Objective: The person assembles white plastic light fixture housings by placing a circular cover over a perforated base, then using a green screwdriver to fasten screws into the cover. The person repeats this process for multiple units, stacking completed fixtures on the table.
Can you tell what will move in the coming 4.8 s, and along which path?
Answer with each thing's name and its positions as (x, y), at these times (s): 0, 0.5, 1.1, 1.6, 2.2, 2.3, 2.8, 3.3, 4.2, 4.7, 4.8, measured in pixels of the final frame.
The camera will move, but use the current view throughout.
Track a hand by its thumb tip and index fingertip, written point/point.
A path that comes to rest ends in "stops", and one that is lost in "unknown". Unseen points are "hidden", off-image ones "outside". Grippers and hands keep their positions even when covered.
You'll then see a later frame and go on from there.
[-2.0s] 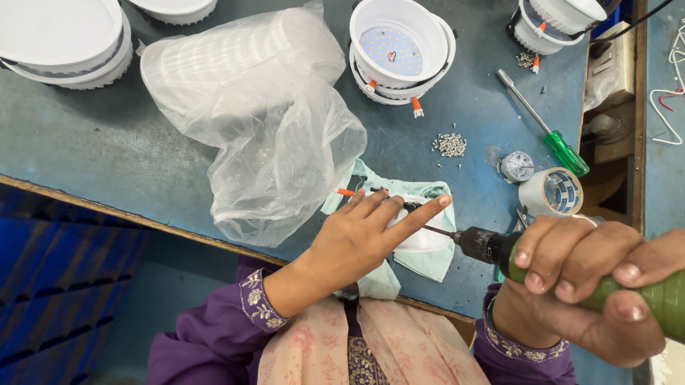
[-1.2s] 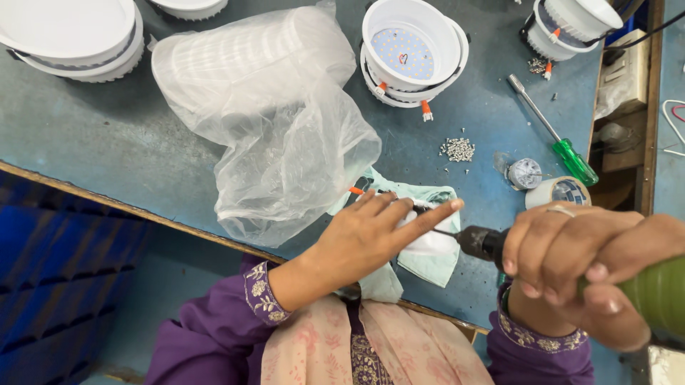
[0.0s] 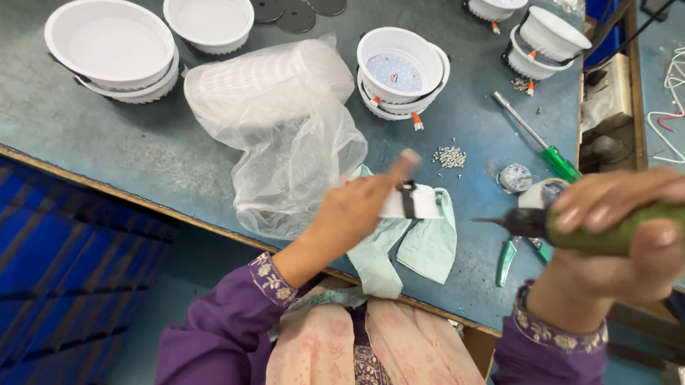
green electric screwdriver: (599, 228) (654, 190) stops
white light fixture housing: (405, 201) (401, 200) (411, 216) (406, 234) (404, 243) (401, 233) (408, 247) (401, 252) (402, 249) stops
left hand: (375, 197)/(409, 154) (372, 208)/(369, 187) (393, 218)/(417, 180) (387, 241)/(414, 198) (394, 239)/(410, 209) (400, 235)/(411, 203) (384, 253)/(409, 220) (378, 253)/(418, 225) (388, 260)/(416, 217) (388, 257)/(417, 215) (387, 253)/(416, 211)
right hand: (635, 218)/(649, 181) (425, 222)/(434, 203) (426, 222)/(428, 198) (402, 264)/(422, 213) (410, 247)/(420, 225) (404, 240)/(415, 219) (430, 223)/(426, 224) (415, 238)/(437, 212) (441, 222)/(442, 206) (462, 187)/(468, 179) (456, 184)/(461, 182)

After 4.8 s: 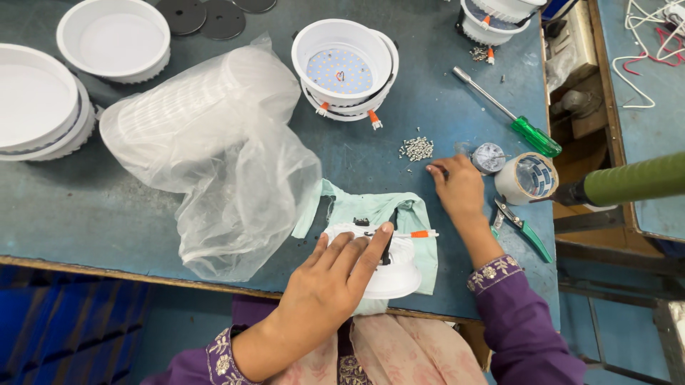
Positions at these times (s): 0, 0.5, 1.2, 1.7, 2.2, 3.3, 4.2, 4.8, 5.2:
green electric screwdriver: (627, 182) (627, 182) (627, 182) (627, 182) (627, 182) (627, 182) (580, 267) (542, 277) (539, 265)
white light fixture housing: (377, 260) (374, 257) (376, 253) (375, 253) (378, 252) (380, 247) (377, 246) (379, 248) (378, 251)
left hand: (362, 269)/(383, 222) (366, 264)/(385, 215) (394, 257)/(406, 209) (393, 262)/(404, 210) (388, 260)/(400, 210) (386, 253)/(404, 205) (373, 250)/(398, 202) (379, 251)/(401, 200) (390, 251)/(407, 205)
right hand: (429, 167)/(434, 164) (565, 199)/(563, 200) (406, 262)/(408, 251) (407, 263)/(408, 251) (409, 256)/(421, 242) (409, 248)/(424, 236) outside/(622, 268) (672, 361)/(613, 254) outside/(600, 241)

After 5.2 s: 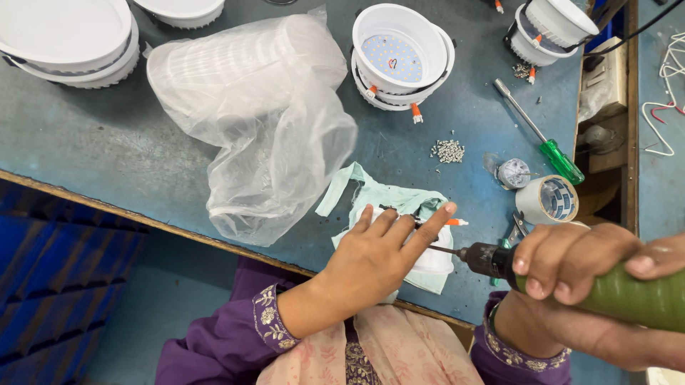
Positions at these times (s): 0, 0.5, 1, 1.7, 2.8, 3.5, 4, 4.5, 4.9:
green electric screwdriver: (591, 280) (577, 272) (554, 256) (636, 281) (643, 265) stops
white light fixture housing: (407, 243) (406, 240) (404, 241) (375, 272) outside outside stops
mint green cloth: (394, 209) (394, 209) (394, 209) (394, 209) (394, 209) (393, 236) (404, 242) (393, 248) (396, 238)
left hand: (413, 246)/(445, 202) (421, 243)/(447, 197) (413, 242)/(447, 201) (364, 283)/(384, 274) outside outside (394, 263)/(400, 210) (358, 252)/(373, 236) (361, 201)/(358, 160)
right hand: outside/(634, 270) (646, 329)/(614, 262) (583, 286)/(587, 264) (640, 275)/(654, 253) (400, 231)/(408, 212) (389, 236)/(407, 212) (391, 234)/(393, 227) (389, 236)/(393, 235) (389, 235)/(396, 224)

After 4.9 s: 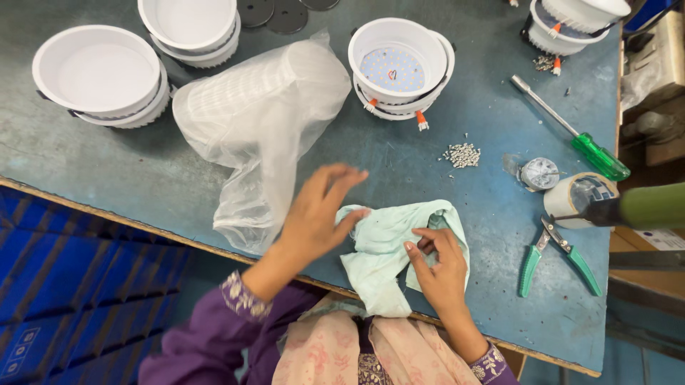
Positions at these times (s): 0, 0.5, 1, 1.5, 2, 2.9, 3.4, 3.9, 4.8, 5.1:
white light fixture housing: (397, 59) (392, 48) (423, 234) (414, 242) (421, 235) (400, 235) stops
white circular cover: hidden hidden hidden hidden hidden hidden hidden (381, 139) (491, 313) (441, 295)
mint green cloth: (398, 248) (375, 274) stops
clear plastic bag of white covers: (259, 126) (259, 126) (259, 126) (259, 126) (262, 116) (240, 111) (246, 108) (271, 115) (282, 130) (282, 130)
left hand: (369, 213)/(362, 173) (389, 69)/(387, 55) (368, 250)/(377, 253) (314, 285)/(318, 271) (287, 175)/(270, 155) (305, 137)/(318, 126) (290, 149)/(293, 132) (284, 170)/(287, 162) (352, 261)/(362, 230) (405, 323)/(422, 245)
right hand: (407, 246)/(414, 234) (412, 239)/(417, 229) (499, 243)/(487, 233) (463, 242)/(466, 236) (466, 237)/(473, 227) (316, 134)/(320, 131) (294, 89)/(313, 61) (419, 149)/(439, 141) (538, 330)/(523, 323) (484, 298)/(467, 289)

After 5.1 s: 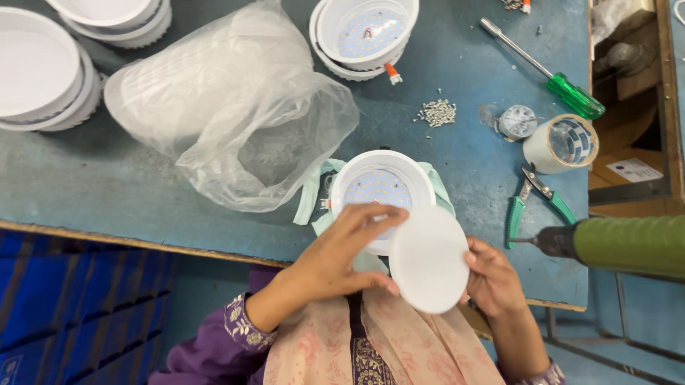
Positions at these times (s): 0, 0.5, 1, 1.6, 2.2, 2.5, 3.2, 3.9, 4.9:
white light fixture housing: (382, 198) (382, 198) (382, 198) (382, 198) (382, 201) (382, 202) (384, 204) (384, 205) (402, 193)
white circular cover: (429, 259) (391, 185) (399, 177) (389, 187) (384, 206) (384, 207) (384, 211) (386, 209) hidden
left hand: (396, 293)/(404, 214) (358, 203)/(344, 157) (367, 209)/(346, 158) (366, 222)/(351, 185) (357, 242)/(352, 204) (357, 242)/(353, 202) (356, 249)/(350, 208) (372, 257)/(370, 225) (355, 191)/(390, 176)
right hand: (471, 253)/(454, 247) (448, 191)/(418, 193) (428, 207)/(436, 149) (419, 224)/(425, 179) (418, 245)/(420, 204) (416, 246)/(418, 207) (410, 258)/(410, 216) (405, 255)/(405, 229) (433, 200)/(442, 170)

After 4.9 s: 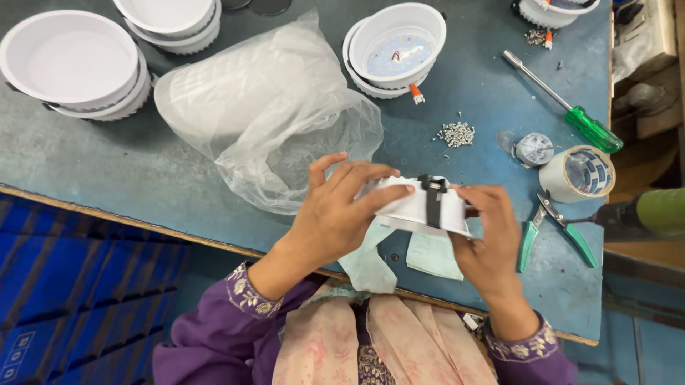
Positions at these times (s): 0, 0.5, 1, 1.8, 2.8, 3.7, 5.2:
green electric screwdriver: (648, 213) (648, 213) (648, 213) (648, 213) (648, 213) (648, 213) (626, 239)
white light fixture housing: (420, 205) (417, 231) (421, 245) (418, 240) (411, 243) (411, 237) (410, 231)
left hand: (373, 202)/(408, 189) (395, 235)/(430, 197) (406, 244)/(431, 214) (401, 230)/(431, 201) (394, 249)/(424, 204) (411, 244)/(437, 194) (404, 238)/(437, 185)
right hand: (447, 218)/(459, 189) (434, 252)/(446, 212) (448, 225)/(448, 226) (441, 219)/(446, 219) (447, 161)/(449, 154) (431, 253)/(430, 244) outside

